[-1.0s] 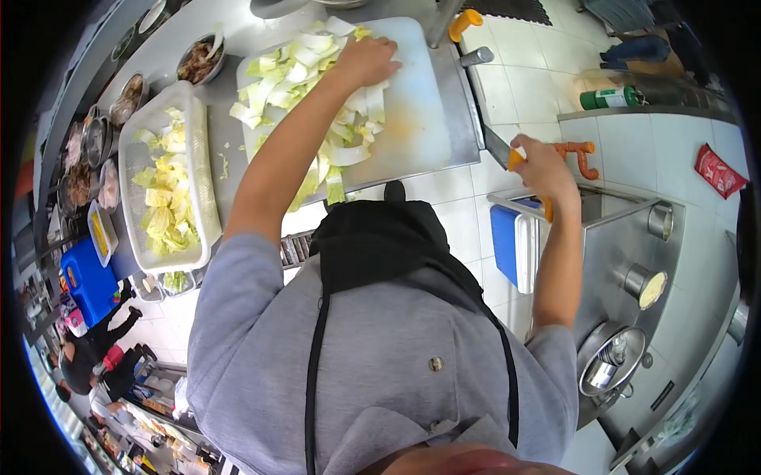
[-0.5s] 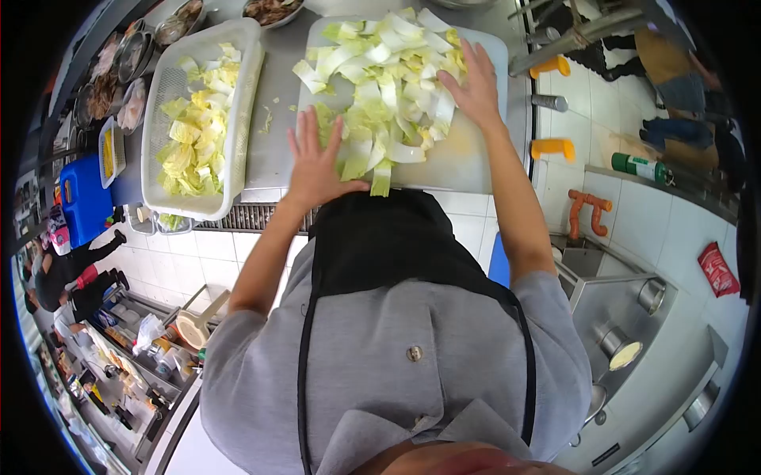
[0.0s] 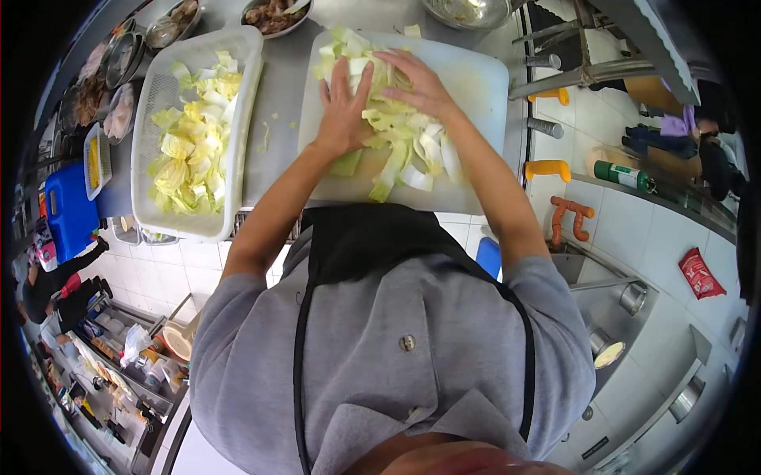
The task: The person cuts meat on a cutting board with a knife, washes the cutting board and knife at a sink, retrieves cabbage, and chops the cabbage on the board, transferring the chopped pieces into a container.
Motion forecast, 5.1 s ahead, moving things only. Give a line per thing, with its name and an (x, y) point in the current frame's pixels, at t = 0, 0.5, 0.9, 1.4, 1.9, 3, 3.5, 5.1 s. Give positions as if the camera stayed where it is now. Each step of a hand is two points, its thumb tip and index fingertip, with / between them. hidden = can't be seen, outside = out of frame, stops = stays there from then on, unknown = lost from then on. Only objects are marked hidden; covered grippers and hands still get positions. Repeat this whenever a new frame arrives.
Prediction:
large bunch of chopped cabbage: (375, 95) (407, 94) (260, 74) (193, 141) stops
small bunch of chopped cabbage: (416, 164) (416, 164) (416, 164) (416, 164) (416, 164) (396, 143) (331, 107) hidden
white plastic colander basket: (196, 133) (196, 133) (196, 133) (196, 133) (196, 133) (196, 133) (196, 133) (212, 219)
left hand: (382, 135)/(373, 67) (409, 115)/(383, 46) (253, 108)/(174, 48) (174, 128)/(155, 109) (379, 87)/(376, 69) (382, 154)/(381, 100) (319, 100)/(320, 79) (174, 232)/(177, 222)
right hand: (381, 90)/(377, 55) (387, 66)/(391, 39) (195, 47)/(193, 16) (308, 20)/(307, 4) (414, 36)/(405, 31) (402, 189)/(428, 127) (320, 124)/(330, 87) (205, 201)/(208, 187)

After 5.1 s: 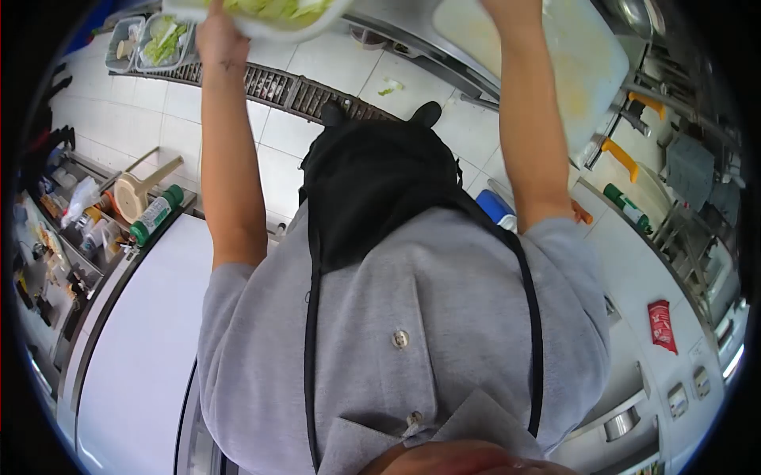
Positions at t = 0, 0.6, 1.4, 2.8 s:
white plastic colander basket: (271, 14) hidden hidden outside
left hand: (218, 4)/(224, 0) (330, 137)/(325, 141) (385, 81)/(383, 81) (227, 68)/(227, 67)
right hand: outside (442, 130)/(444, 128) (447, 100)/(457, 97) outside

